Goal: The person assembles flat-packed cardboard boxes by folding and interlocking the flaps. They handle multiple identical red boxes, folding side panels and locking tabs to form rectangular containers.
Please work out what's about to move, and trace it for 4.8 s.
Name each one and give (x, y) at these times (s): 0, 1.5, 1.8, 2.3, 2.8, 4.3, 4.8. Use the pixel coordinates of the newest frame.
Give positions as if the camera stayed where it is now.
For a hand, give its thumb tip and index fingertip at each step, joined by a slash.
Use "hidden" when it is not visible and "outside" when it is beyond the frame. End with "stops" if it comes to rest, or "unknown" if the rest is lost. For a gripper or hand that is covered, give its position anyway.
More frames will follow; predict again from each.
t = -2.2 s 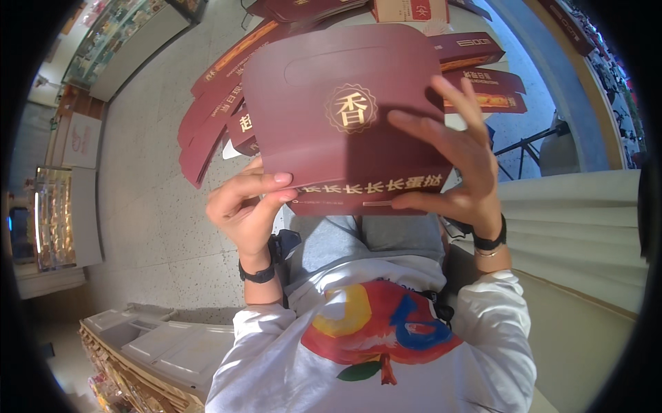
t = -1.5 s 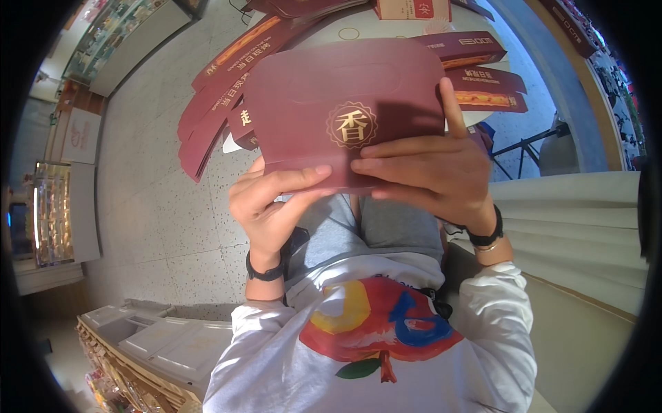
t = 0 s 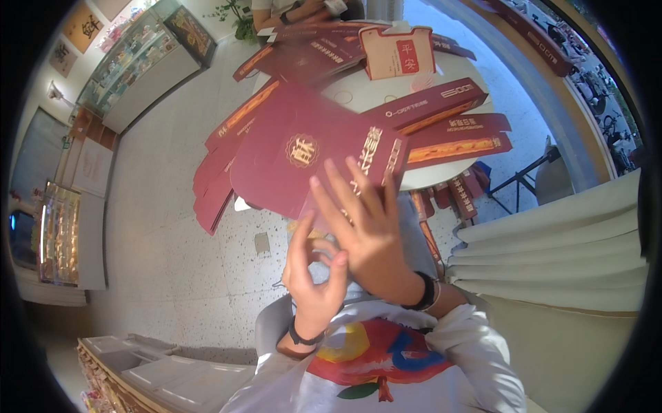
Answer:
red cardboard sleeve with rounded handle flap: (316, 155) (344, 182) (341, 178) (335, 180) (317, 179) (370, 213) (356, 187)
left hand: (346, 247)/(308, 214) (327, 239)/(306, 206) (332, 241)/(310, 207) (325, 241)/(312, 225) (315, 227)/(299, 208) (335, 225)/(320, 197) (326, 196)/(325, 183)
right hand: (323, 230)/(319, 182) (369, 241)/(358, 199) (365, 240)/(358, 195) (372, 236)/(359, 204) (390, 219)/(394, 164) (398, 231)/(382, 216) (383, 198)/(367, 169)

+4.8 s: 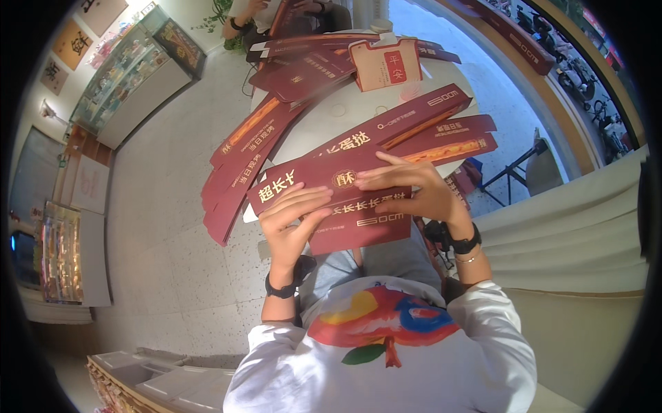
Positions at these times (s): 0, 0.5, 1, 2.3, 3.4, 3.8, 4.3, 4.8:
red cardboard sleeve with rounded handle flap: (354, 198) (365, 210) (368, 196) (339, 170) (364, 152) (364, 156) (388, 144) (368, 155)
left hand: (329, 208)/(327, 197) (336, 198)/(336, 184) (336, 224)/(310, 194) (316, 190)/(333, 175) (334, 204)/(312, 176) (349, 213)/(359, 195) (346, 210)/(349, 192) (343, 205)/(344, 187)
right hand: (377, 206)/(362, 183) (372, 181)/(360, 171) (362, 228)/(387, 155) (348, 261)/(342, 176) (331, 241)/(321, 201) (402, 165)/(410, 123) (358, 203)/(350, 165) (357, 208)/(345, 187)

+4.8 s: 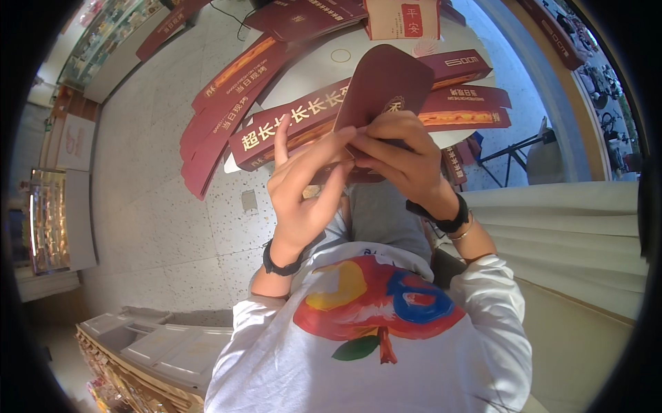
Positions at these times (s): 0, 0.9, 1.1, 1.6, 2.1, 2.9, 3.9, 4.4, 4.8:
red cardboard sleeve with rounded handle flap: (381, 103) (324, 78) (337, 89) (339, 103) (346, 161) (361, 206) (372, 215) (373, 211) (379, 208)
left hand: (343, 161)/(347, 138) (299, 125)/(251, 106) (272, 94)/(254, 84) (334, 136)/(319, 125) (338, 201)/(310, 146) (353, 225)/(340, 163) (358, 219)/(353, 170) (370, 228)/(366, 169) (375, 221)/(366, 174)
right hand: (359, 166)/(348, 138) (329, 145)/(351, 89) (328, 138)/(348, 66) (339, 156)/(350, 98) (393, 160)/(388, 144) (391, 196)/(372, 190) (409, 209)/(393, 194) (398, 208)/(398, 209) (400, 204)/(401, 204)

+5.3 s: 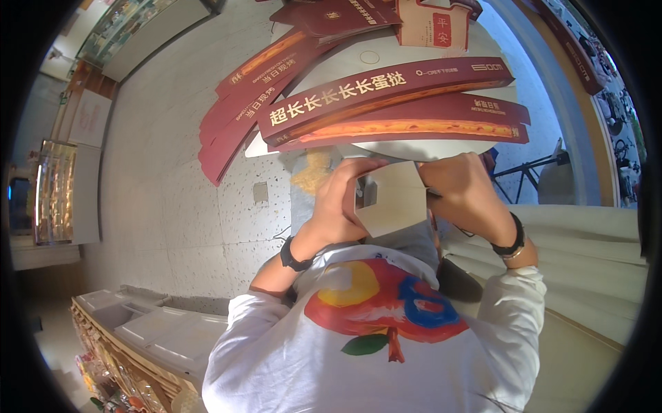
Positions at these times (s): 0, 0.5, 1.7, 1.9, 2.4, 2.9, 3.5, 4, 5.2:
red cardboard sleeve with rounded handle flap: (393, 198) (368, 124) (401, 163) (426, 157) (486, 158) (445, 114) (444, 111) (447, 98) (456, 110)
long red assembled egg tart box: (383, 91) (383, 91) (383, 91) (383, 91) (388, 89) (188, 116) (265, 119) (279, 103) (284, 96)
left hand: (393, 219)/(385, 167) (313, 163)/(330, 133) (367, 163)/(349, 117) (374, 163)/(363, 101) (305, 129)/(298, 101) (224, 207)/(222, 175) (294, 122)/(294, 115) (337, 101)/(338, 108) (322, 113)/(343, 85)
right hand: (426, 197)/(425, 191) (440, 166)/(454, 127) (418, 183)/(424, 167) (448, 172)/(456, 162) (497, 183)/(497, 162) (462, 129)/(463, 119) (465, 127)/(464, 114) (473, 103)/(472, 93) (470, 114)/(475, 103)

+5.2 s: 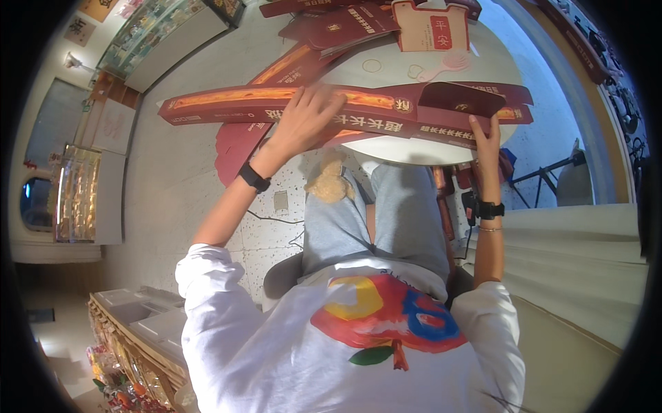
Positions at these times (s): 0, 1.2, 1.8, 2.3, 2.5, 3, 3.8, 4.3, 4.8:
red cardboard sleeve with rounded handle flap: (458, 112) (457, 114) (458, 113) (462, 112) (454, 117) (450, 122) (451, 118) (461, 139) (515, 180)
long red assembled egg tart box: (290, 106) (300, 111) (298, 114) (304, 117) (302, 121) (298, 123) (295, 125) (313, 156) (371, 226)
left hand: (325, 121)/(342, 93) (346, 129)/(346, 87) (348, 134)/(347, 90) (342, 133)/(338, 92) (343, 143)/(343, 99) (344, 143)/(342, 101) (374, 143)/(363, 102) (350, 175)/(339, 120) (377, 261)/(353, 189)
right hand: (472, 115)/(478, 103) (478, 120)/(473, 112) (479, 120)/(474, 110) (485, 120)/(483, 110) (479, 122)/(477, 112) (476, 124)/(473, 112) (468, 128)/(471, 111) (489, 139)/(486, 123) (542, 147)/(538, 130)

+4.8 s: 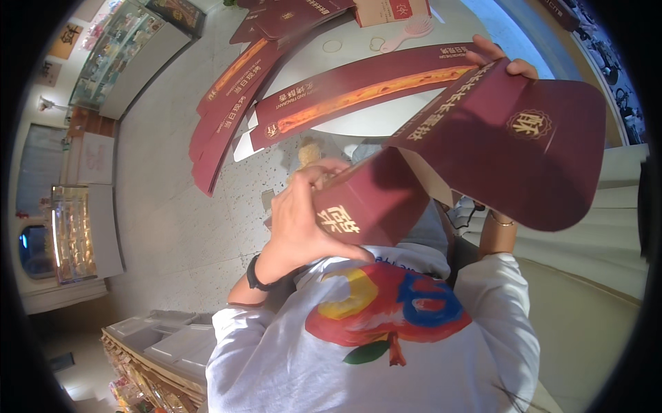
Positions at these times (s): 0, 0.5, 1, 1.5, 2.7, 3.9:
red cardboard sleeve with rounded handle flap: (502, 134) (495, 162) (504, 167) (481, 181) hidden hidden
long red assembled egg tart box: (352, 206) (342, 206) (345, 193) (323, 201) (235, 283) (301, 256)
left hand: (368, 244)/(326, 171) (383, 232)/(380, 166) (408, 208)/(409, 146) (409, 203)/(401, 135) (75, 266)/(62, 178) unknown
right hand: (524, 96)/(517, 77) (506, 144)/(528, 105) (472, 150)/(515, 98) (427, 172)/(492, 92) unknown

